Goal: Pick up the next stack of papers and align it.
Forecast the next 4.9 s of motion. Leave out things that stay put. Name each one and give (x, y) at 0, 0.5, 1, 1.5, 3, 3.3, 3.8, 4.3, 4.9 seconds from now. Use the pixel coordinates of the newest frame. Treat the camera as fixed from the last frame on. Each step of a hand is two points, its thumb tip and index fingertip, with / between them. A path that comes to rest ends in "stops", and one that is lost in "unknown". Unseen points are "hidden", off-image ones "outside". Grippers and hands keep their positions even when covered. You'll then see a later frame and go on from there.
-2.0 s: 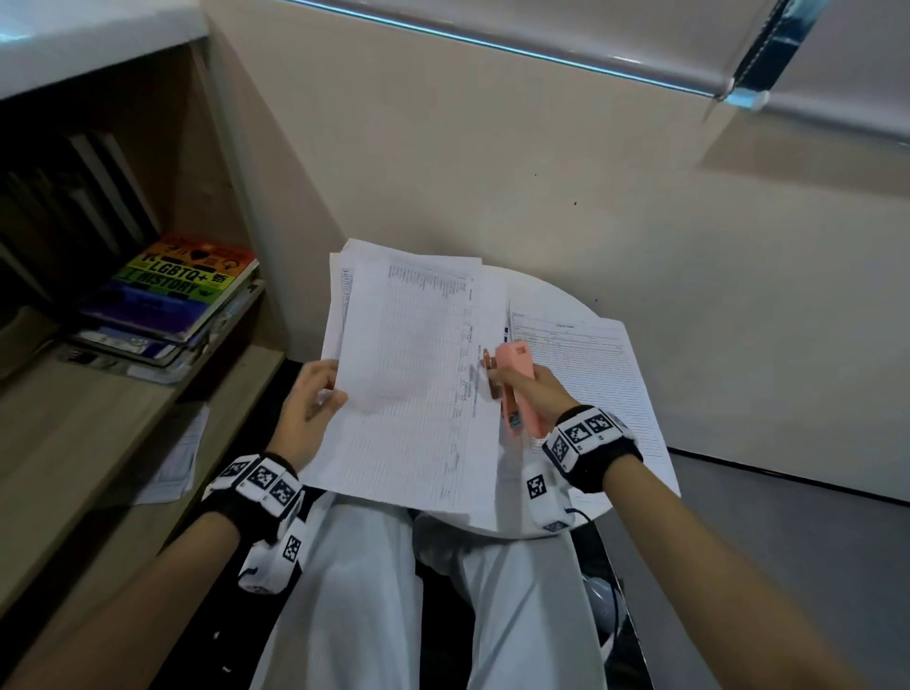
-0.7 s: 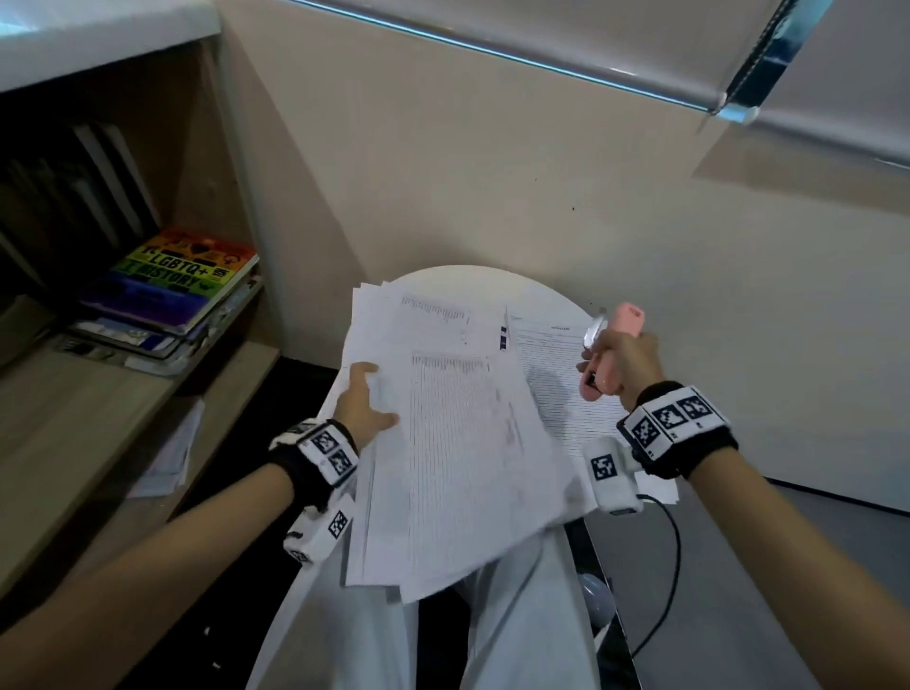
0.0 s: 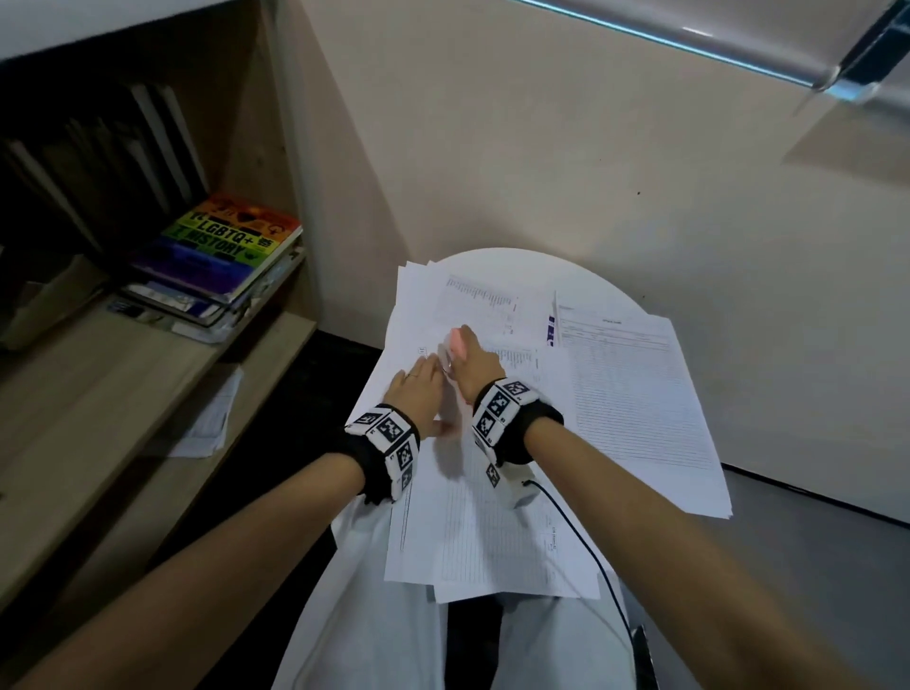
pink stapler: (456, 350) (453, 337) (454, 328) (504, 326) (540, 346) (538, 332) (566, 325) (659, 380) outside
left hand: (453, 426)/(440, 359) (447, 424)/(440, 351) (454, 419)/(440, 352) (464, 414)/(439, 348) (497, 414)/(520, 360) (499, 416)/(521, 368) (533, 372)/(525, 361) (639, 385)/(631, 384) (748, 617)/(752, 628)
right hand: (447, 356)/(460, 339) (449, 353)/(464, 324) (450, 330)/(469, 308) (495, 331)/(513, 302) (539, 356)/(545, 326) (535, 335)/(547, 319) (561, 334)/(574, 302) (649, 395)/(673, 347) outside

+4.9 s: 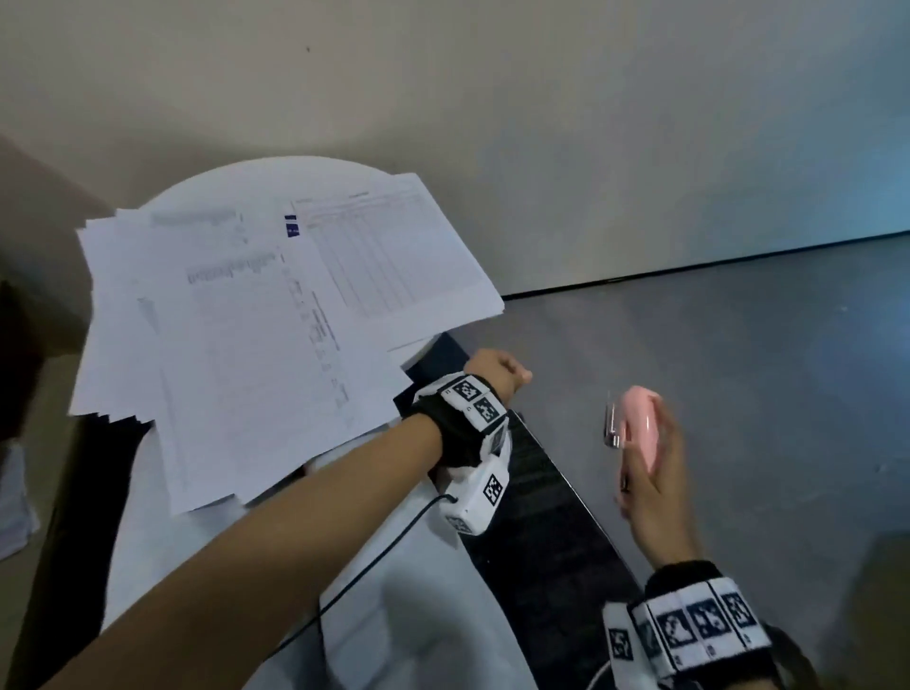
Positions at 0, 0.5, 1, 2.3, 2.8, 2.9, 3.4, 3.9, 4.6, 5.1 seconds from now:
pink stapler: (638, 434) (647, 443) (656, 452) (342, 287) (342, 287) (343, 287) (361, 282) (366, 269) (369, 291) (380, 292)
stack of printed sheets: (263, 370) (263, 370) (263, 370) (255, 359) (258, 366) (258, 366) (246, 361) (257, 356) (300, 398) (293, 394)
left hand: (526, 376)/(523, 380) (481, 426)/(477, 426) (531, 353)/(538, 356) (170, 328)/(170, 344) (179, 315)/(176, 329) (177, 318)/(178, 327) (175, 306)/(138, 313) (177, 300)/(166, 300) (145, 288)/(141, 266) (131, 280)/(131, 281)

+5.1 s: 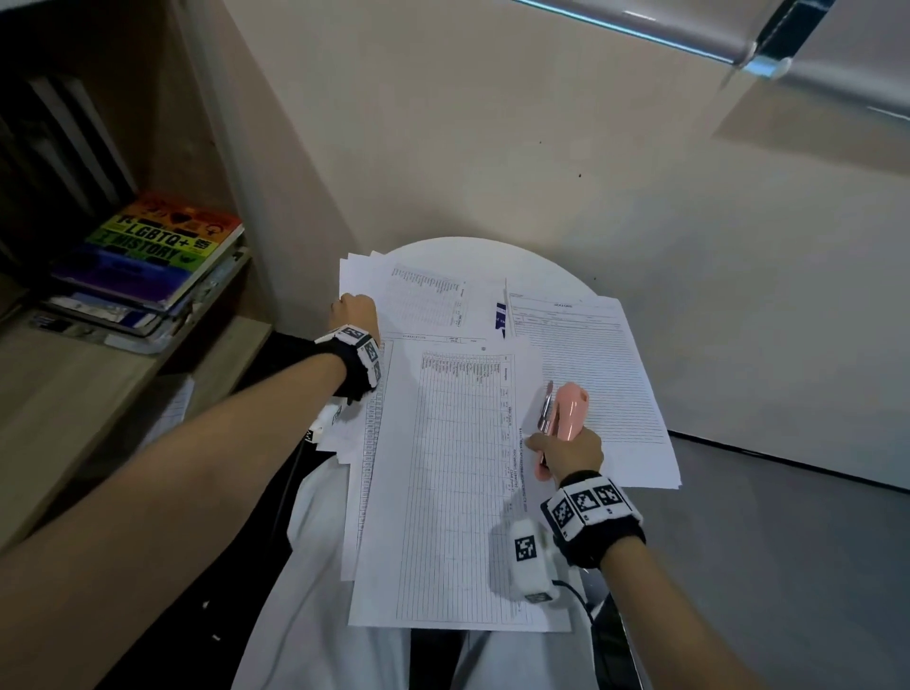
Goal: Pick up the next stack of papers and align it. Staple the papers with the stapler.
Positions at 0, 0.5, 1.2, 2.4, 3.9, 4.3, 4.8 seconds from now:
pink stapler: (567, 418) (570, 401) (581, 353) (658, 273) outside outside (648, 185)
stack of printed sheets: (455, 481) (449, 447) (463, 354) (489, 284) (452, 360) (438, 343) (448, 221)
left hand: (364, 318)/(361, 316) (365, 314)/(379, 314) (389, 314)/(391, 302) (392, 185)/(395, 188) (391, 176)/(388, 201) (397, 163)/(393, 186) (348, 125)/(335, 118)
right hand: (528, 438)/(545, 439) (523, 420)/(543, 418) (528, 365)/(552, 366) (570, 265)/(598, 271) outside/(389, 22) outside (629, 159)/(599, 145)

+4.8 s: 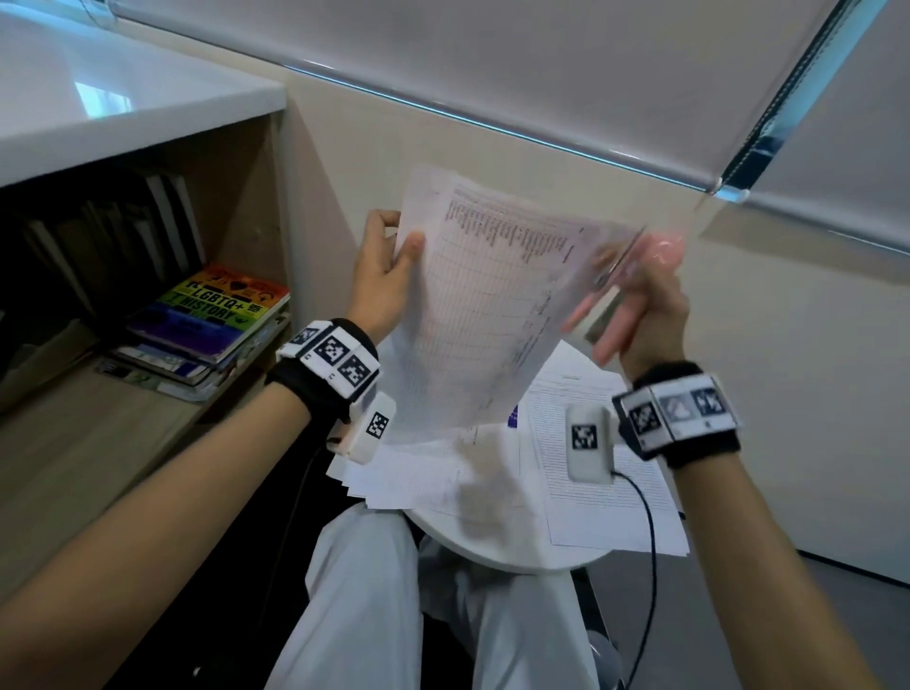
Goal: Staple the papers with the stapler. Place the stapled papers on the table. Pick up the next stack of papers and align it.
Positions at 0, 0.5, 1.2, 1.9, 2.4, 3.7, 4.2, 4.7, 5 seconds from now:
pink stapler: (637, 285) (641, 427) (599, 444) (491, 467) (532, 446) (439, 416) (433, 404) (427, 391) (447, 374)
stack of printed sheets: (486, 302) (560, 439) (598, 447) stops
stack of printed sheets: (434, 474) (434, 474) (434, 474) (434, 474) (445, 383) (464, 545) stops
left hand: (416, 231)/(406, 226) (501, 442)/(505, 412) (524, 440)/(513, 412) (390, 428)/(363, 400) (371, 413)/(377, 403) (425, 475)/(411, 407) (425, 474)/(413, 411) (419, 472)/(413, 412) (423, 459)/(410, 419)
right hand: (622, 266)/(601, 256) (623, 412)/(620, 416) (574, 439)/(595, 434) (470, 461)/(484, 454) (509, 434)/(532, 412) (429, 415)/(452, 400) (432, 419)/(450, 385) (427, 403)/(440, 372) (440, 382)/(454, 356)

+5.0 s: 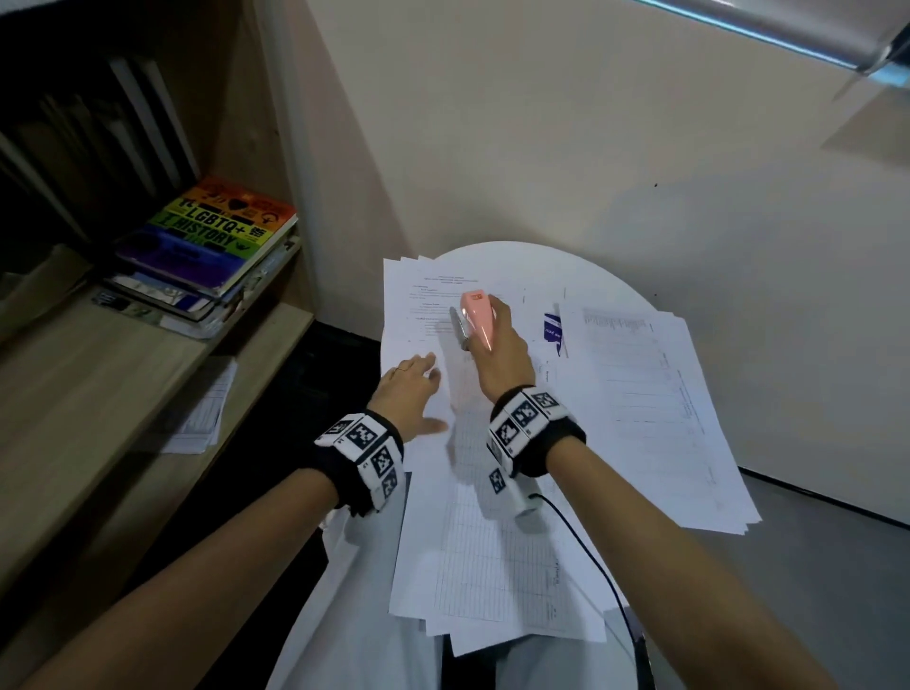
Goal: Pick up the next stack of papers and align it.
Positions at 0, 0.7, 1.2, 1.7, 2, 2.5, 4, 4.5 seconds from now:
pink stapler: (478, 322) (566, 393) (553, 367) (544, 356) (553, 340) (603, 373) (589, 404) (689, 546)
left hand: (447, 419)/(433, 370) (510, 443)/(504, 380) (505, 450)/(514, 381) (504, 451)/(516, 388) (505, 451)/(515, 395) (578, 384)/(572, 376) (561, 404)/(557, 402) (640, 490)/(633, 482)
right hand: (470, 331)/(486, 298) (558, 391)/(576, 383) (546, 372)/(562, 354) (549, 373)/(560, 342) (548, 344)/(564, 344) (594, 382)/(616, 348) (577, 409)/(597, 380) (676, 551)/(703, 506)

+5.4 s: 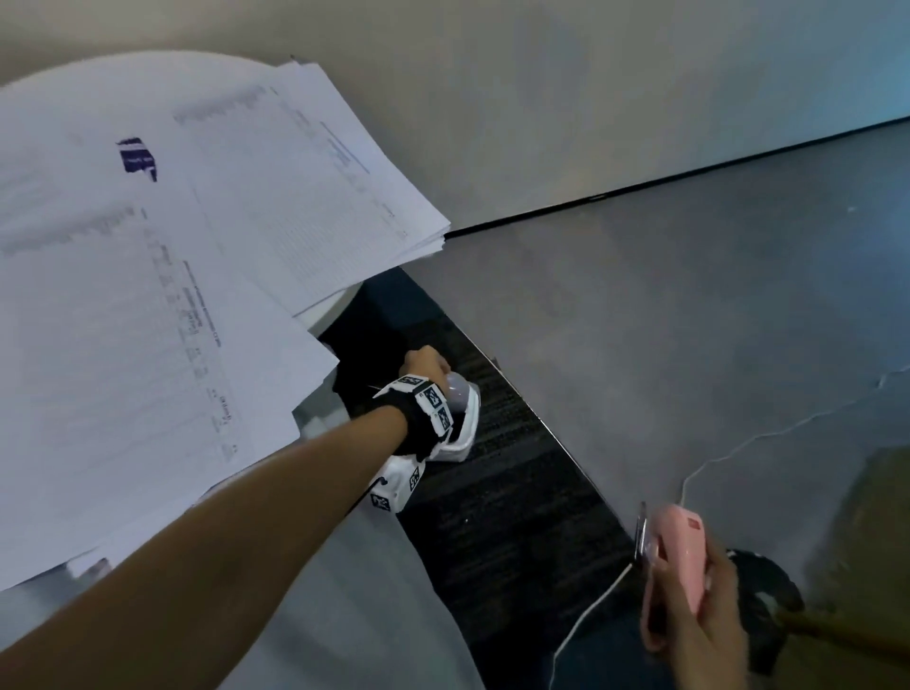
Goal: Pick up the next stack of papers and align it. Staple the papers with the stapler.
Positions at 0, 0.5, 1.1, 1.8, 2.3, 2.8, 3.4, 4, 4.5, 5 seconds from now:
pink stapler: (677, 566) (486, 331) (194, 282) (237, 224) (203, 231) (198, 240) (183, 157) outside outside outside
stack of printed sheets: (121, 370) (121, 370) (124, 363) (140, 336) (158, 358) (154, 354) (8, 246) outside outside outside
left hand: (436, 379)/(443, 385) (262, 311)/(245, 307) (55, 370)/outside outside (1, 354)/outside (21, 352)/outside outside outside outside outside
right hand: (650, 558)/(686, 520) (435, 357)/(450, 351) (175, 338)/(217, 305) (229, 292)/(240, 264) (198, 275)/(235, 258) (194, 302)/(229, 265) (139, 211)/(159, 200) outside outside outside

